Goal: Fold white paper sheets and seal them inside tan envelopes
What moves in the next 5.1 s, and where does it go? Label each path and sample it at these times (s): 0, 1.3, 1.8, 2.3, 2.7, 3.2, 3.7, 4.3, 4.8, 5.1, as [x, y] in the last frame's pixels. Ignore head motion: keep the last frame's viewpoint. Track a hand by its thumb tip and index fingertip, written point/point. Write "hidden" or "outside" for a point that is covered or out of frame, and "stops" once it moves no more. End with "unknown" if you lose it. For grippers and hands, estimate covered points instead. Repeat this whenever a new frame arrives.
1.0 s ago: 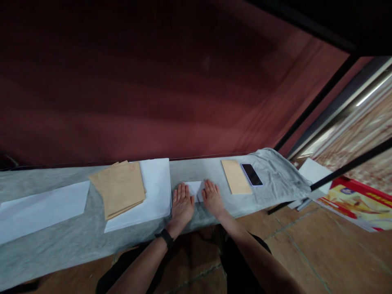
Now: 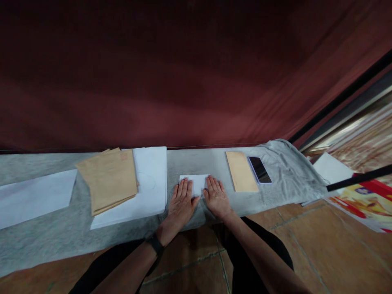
left hand: [196, 198]/[191, 182] [195, 198]/[186, 182] [193, 195]/[186, 180] [195, 192]/[187, 179] [198, 191]/[191, 178] [191, 190]/[188, 177] [196, 195]/[188, 179] [189, 195]/[189, 184] [193, 199]/[194, 183] [195, 200]/[189, 184]
right hand: [205, 191]/[207, 179] [206, 176]/[206, 176] [203, 171]/[202, 172] [204, 171]/[202, 171] [200, 172]/[199, 169] [194, 187]/[196, 175] [202, 186]/[205, 173] [204, 186]/[207, 174] [193, 198]/[193, 183] [197, 200]/[199, 183]

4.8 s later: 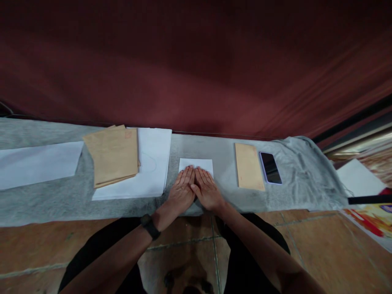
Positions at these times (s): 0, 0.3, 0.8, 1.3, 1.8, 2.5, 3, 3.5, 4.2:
left hand: [193, 187]/[195, 171] [194, 188]/[190, 171] [192, 187]/[183, 171] [194, 180]/[197, 165] [193, 174]/[189, 161] [192, 174]/[181, 161] [193, 192]/[197, 174] [194, 193]/[188, 176] [196, 182]/[198, 167]
right hand: [192, 186]/[195, 171] [197, 189]/[201, 172] [205, 187]/[211, 171] [191, 177]/[194, 164] [197, 174]/[203, 162] [205, 174]/[213, 162] [193, 190]/[195, 174] [197, 194]/[203, 176] [195, 179]/[198, 166]

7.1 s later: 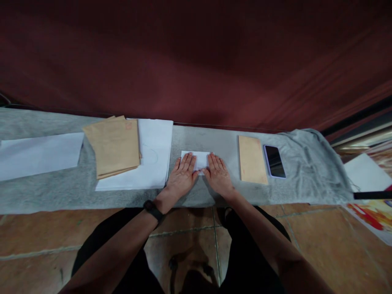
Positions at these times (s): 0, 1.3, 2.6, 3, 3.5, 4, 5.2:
folded white paper sheet: [199, 163] [198, 163] [202, 153] [202, 170] stops
left hand: [197, 172]/[195, 158] [195, 171]/[188, 157] [184, 154]/[179, 144] [191, 163]/[191, 161] [186, 167]/[184, 152] [184, 169]/[186, 160] [191, 174]/[189, 160]
right hand: [203, 170]/[208, 156] [202, 173]/[206, 158] [210, 160]/[207, 162] [208, 163]/[207, 161] [194, 174]/[194, 162] [200, 173]/[204, 160] [209, 169]/[212, 157]

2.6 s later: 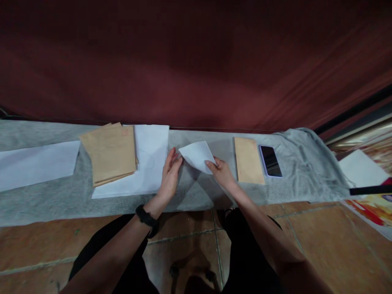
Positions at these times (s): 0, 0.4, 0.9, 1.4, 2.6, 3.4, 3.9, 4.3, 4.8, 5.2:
folded white paper sheet: [198, 156] [199, 173] [195, 169] [194, 171] [197, 172] [196, 170] [196, 169] [197, 171] stops
left hand: [180, 158]/[175, 148] [188, 166]/[188, 165] [183, 171]/[180, 156] [180, 173]/[183, 164] [189, 178]/[186, 164] [194, 178]/[193, 163] [195, 178]/[193, 165] [195, 179]/[193, 165] [194, 177]/[188, 162] [195, 177]/[191, 163]
right hand: [206, 163]/[203, 165] [205, 166]/[204, 164] [191, 177]/[191, 165] [197, 177]/[201, 163] [206, 172]/[208, 160] [197, 175]/[199, 163] [200, 174]/[203, 162] [200, 174]/[205, 162] [205, 176]/[210, 163] [206, 174]/[209, 162]

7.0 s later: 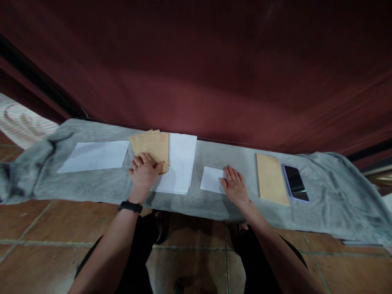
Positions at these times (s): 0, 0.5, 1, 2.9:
tan envelope: [153, 153] [153, 153] [171, 154] [208, 177]
left hand: [161, 162]/[142, 154] [156, 163]/[137, 157] [172, 160]/[163, 159] [212, 199]/[216, 166]

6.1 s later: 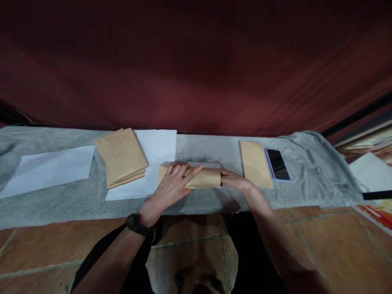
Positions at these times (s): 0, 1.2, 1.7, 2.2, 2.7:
folded white paper sheet: [205, 166] [202, 175] [216, 160] [214, 156] [212, 166]
tan envelope: [190, 176] [168, 171] stops
left hand: [190, 187]/[201, 166] [167, 185]/[168, 157] [168, 185]/[168, 157] stops
right hand: [212, 176]/[208, 174] [214, 174]/[218, 170] [232, 158]/[229, 157] [230, 155]/[229, 158] [226, 161]/[226, 165]

